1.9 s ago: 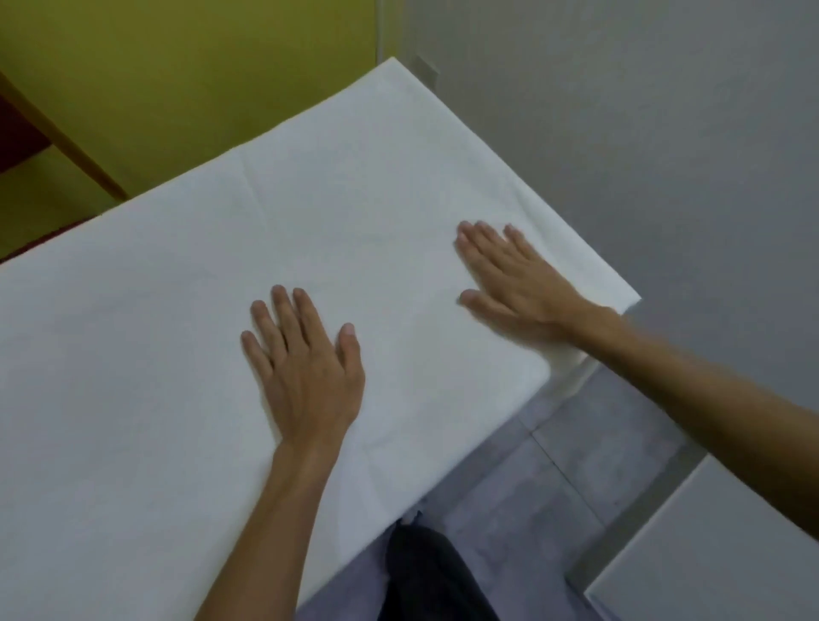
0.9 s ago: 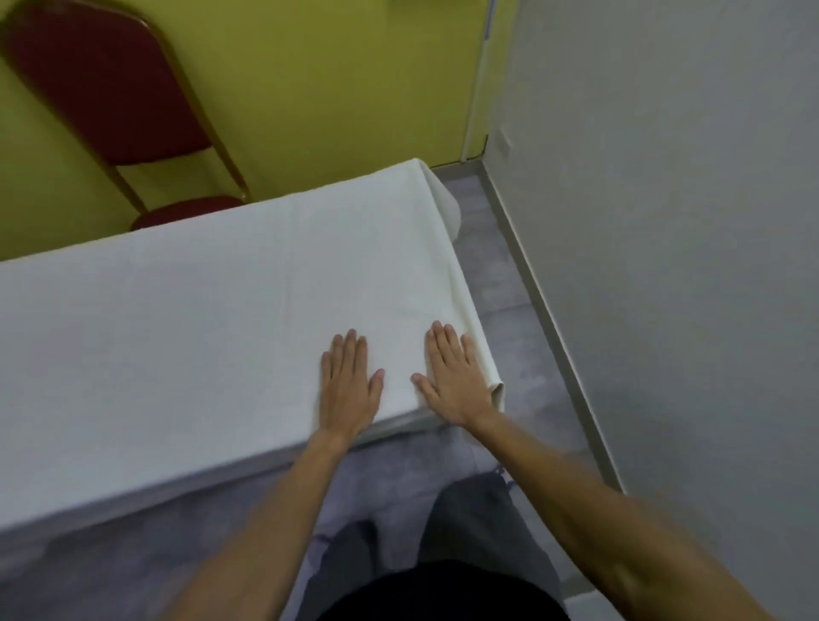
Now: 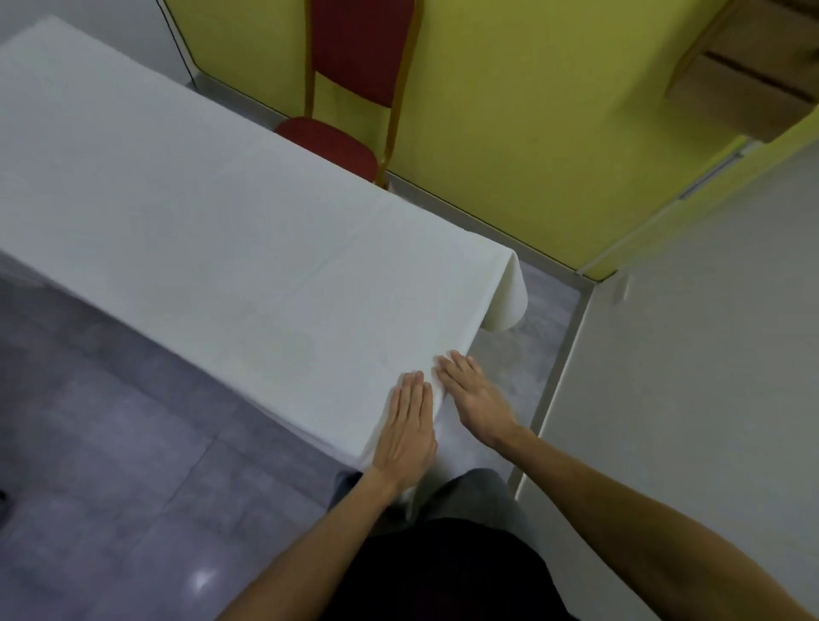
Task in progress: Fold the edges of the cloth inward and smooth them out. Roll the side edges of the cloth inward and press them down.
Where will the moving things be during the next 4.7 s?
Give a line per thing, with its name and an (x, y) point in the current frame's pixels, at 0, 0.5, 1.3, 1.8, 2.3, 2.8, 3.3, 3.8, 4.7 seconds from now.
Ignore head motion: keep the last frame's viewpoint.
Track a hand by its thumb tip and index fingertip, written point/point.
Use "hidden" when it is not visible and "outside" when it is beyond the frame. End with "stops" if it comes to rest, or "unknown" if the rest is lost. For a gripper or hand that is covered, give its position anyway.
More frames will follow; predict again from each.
white tablecloth: (230, 237) (272, 241) (345, 233) (386, 256) (382, 288) (397, 280) (403, 284) (426, 278) (432, 273)
left hand: (426, 436)/(418, 391) (458, 369)/(445, 336) (512, 263)/(504, 241) (517, 258)/(508, 258) (516, 265)/(508, 261) (520, 259)/(507, 259) (515, 257)/(507, 226) (507, 257)/(507, 227) (515, 256)/(509, 230)
right hand: (455, 396)/(439, 367) (481, 329)/(462, 314) (513, 265)/(508, 232) (503, 279)/(500, 276) (490, 367)/(488, 370) (476, 277)/(506, 258) (497, 286)/(480, 287) (537, 283)/(519, 280) (520, 257)/(514, 254)

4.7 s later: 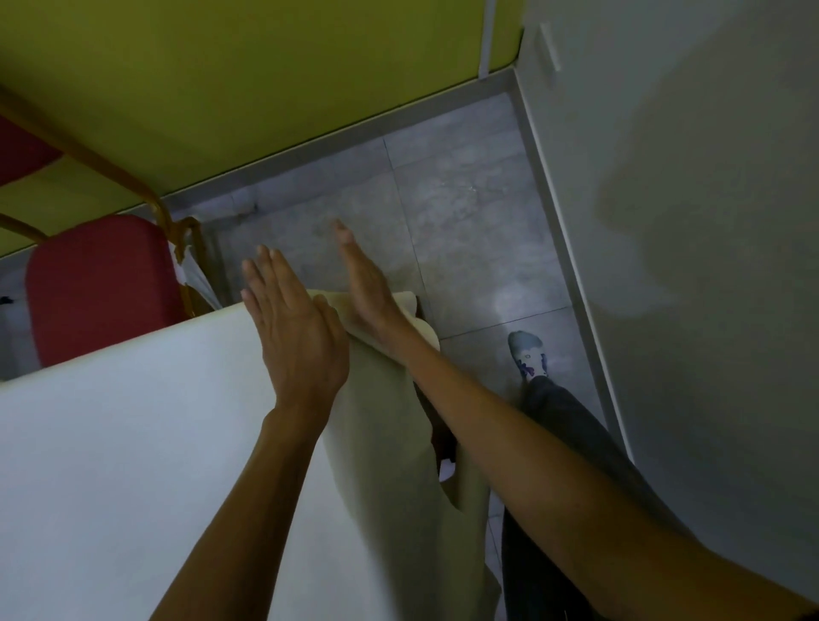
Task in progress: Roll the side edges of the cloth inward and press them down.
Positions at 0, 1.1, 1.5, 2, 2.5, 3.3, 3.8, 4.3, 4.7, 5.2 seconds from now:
white tablecloth: (218, 467) (211, 468) (224, 472) (223, 472) (224, 476) outside outside outside outside outside
left hand: (312, 293)/(270, 254) (310, 292)/(272, 255) (317, 289)/(274, 256) (312, 293)/(274, 255) (318, 288)/(272, 256) (348, 422)/(280, 420) outside (400, 562)/(306, 608) outside (411, 609)/outside
right hand: (341, 248)/(339, 234) (355, 287)/(347, 293) (330, 288)/(325, 263) (389, 262)/(387, 257) (336, 295)/(327, 273) (254, 408)/(226, 356) (267, 435)/(229, 374) (307, 548)/(254, 517) (312, 546)/(258, 510) outside/(282, 618)

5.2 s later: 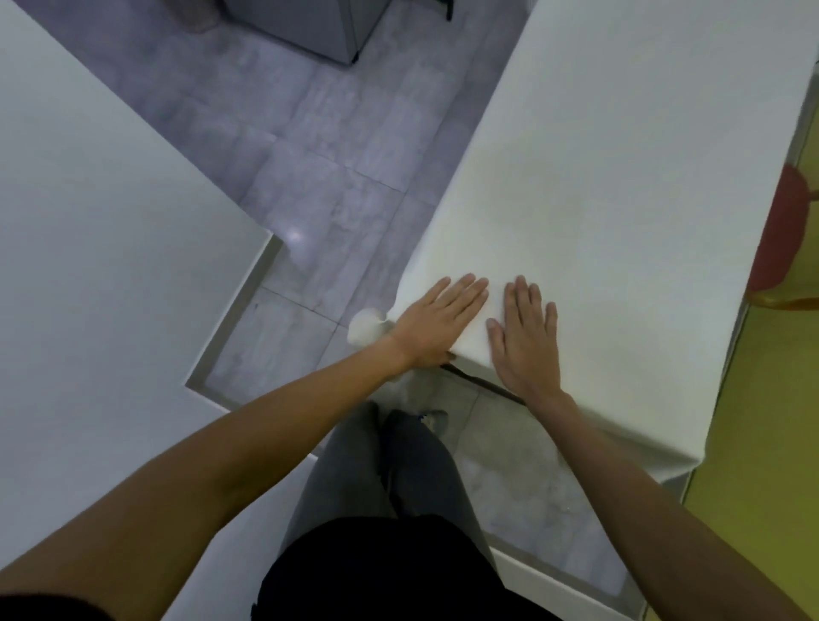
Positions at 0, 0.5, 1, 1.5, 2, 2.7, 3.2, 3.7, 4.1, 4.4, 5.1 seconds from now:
white tablecloth: (627, 205) (601, 193) (585, 218) (550, 281) (504, 297) (490, 297) (493, 309) (496, 308) (492, 311) (480, 305) (496, 310)
left hand: (457, 355)/(476, 291) (424, 341)/(418, 273) (416, 329)/(387, 271) (379, 366)/(382, 367) (349, 430)/(337, 415) (393, 342)/(386, 325) (391, 369)/(387, 370) (463, 356)/(439, 349) (408, 387)/(409, 382) (375, 313)/(382, 288) (415, 360)/(413, 369)
right hand: (497, 320)/(517, 288) (488, 317)/(516, 283) (422, 327)/(431, 275) (400, 323)/(388, 295) (401, 323)/(385, 296) (393, 325)/(382, 300) (379, 318)/(375, 309) (383, 323)/(376, 308) (388, 318)/(374, 298) stops

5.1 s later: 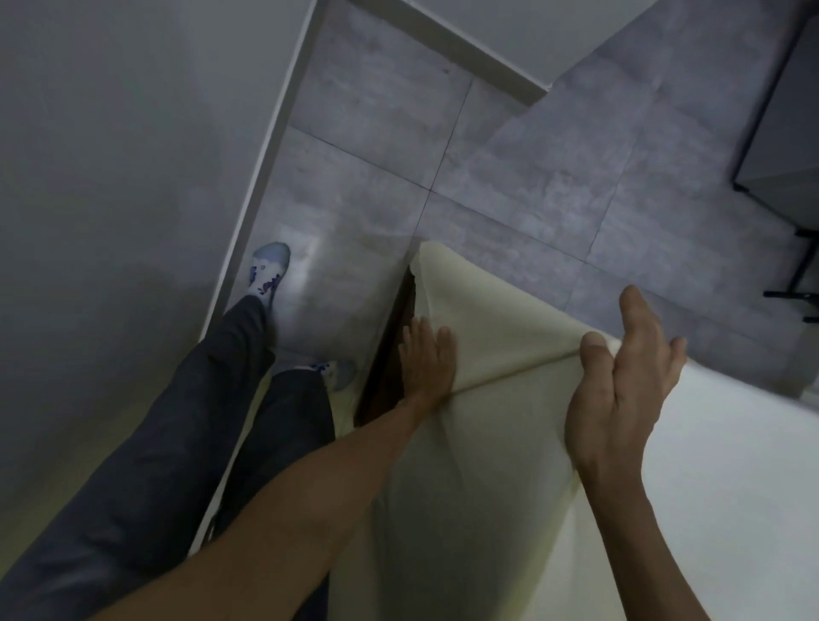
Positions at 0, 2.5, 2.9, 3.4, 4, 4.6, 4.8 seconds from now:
white tablecloth: (589, 487) hidden (671, 453) (673, 460) (642, 495) (617, 502) (627, 511)

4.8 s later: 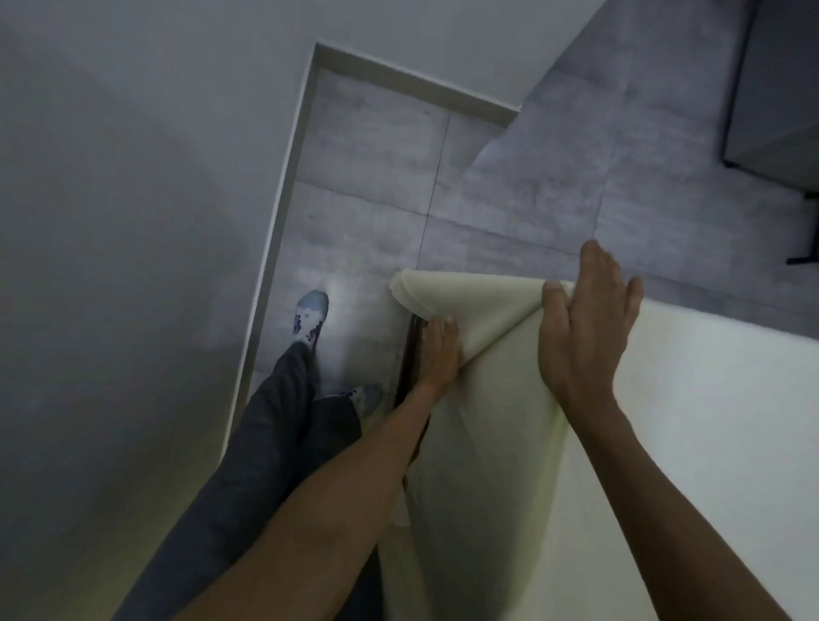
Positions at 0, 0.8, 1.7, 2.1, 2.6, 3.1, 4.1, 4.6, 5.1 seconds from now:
white tablecloth: (627, 448) outside outside outside outside outside outside outside outside
left hand: (452, 312)/(438, 316) (599, 328)/(596, 276) (727, 342)/(772, 342) (698, 383)/(701, 417) outside outside outside outside outside
right hand: (561, 286)/(593, 249) (652, 586)/(695, 609) (633, 481)/(659, 520) (686, 389)/(651, 422) (693, 370)/(661, 437) outside outside outside outside

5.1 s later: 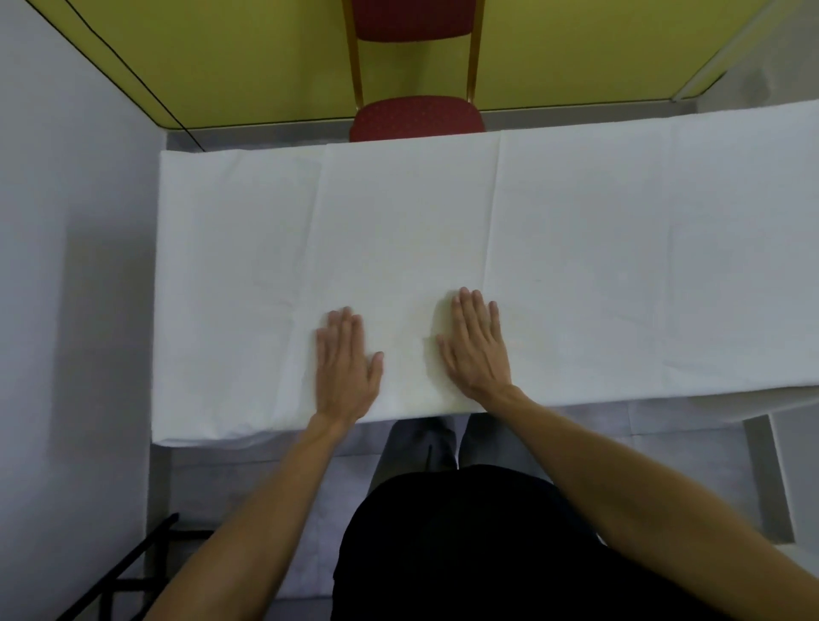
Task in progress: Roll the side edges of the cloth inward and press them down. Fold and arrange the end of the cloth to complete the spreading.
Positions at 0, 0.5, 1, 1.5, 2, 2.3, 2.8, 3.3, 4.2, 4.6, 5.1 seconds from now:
white tablecloth: (480, 269) (468, 270) (468, 272) (461, 276) (428, 277) (435, 277) (448, 272) (454, 294) (333, 314) (316, 312) (288, 318)
left hand: (375, 354)/(353, 321) (255, 365)/(223, 339) (402, 247)/(389, 216) (338, 193)/(317, 165) (247, 187)/(227, 162) (255, 201)/(230, 176) (316, 361)/(296, 328) (268, 403)/(241, 365) (237, 431)/(216, 383) (226, 417)/(199, 380) (174, 449)/(161, 436)
right hand: (444, 335)/(462, 300) (406, 340)/(420, 304) (422, 246)/(438, 215) (395, 195)/(416, 163) (381, 184)/(398, 151) (381, 184)/(401, 153) (352, 358)/(372, 319) (325, 394)/(341, 353) (241, 392)/(260, 357) (244, 391)/(257, 349) (168, 450)/(146, 401)

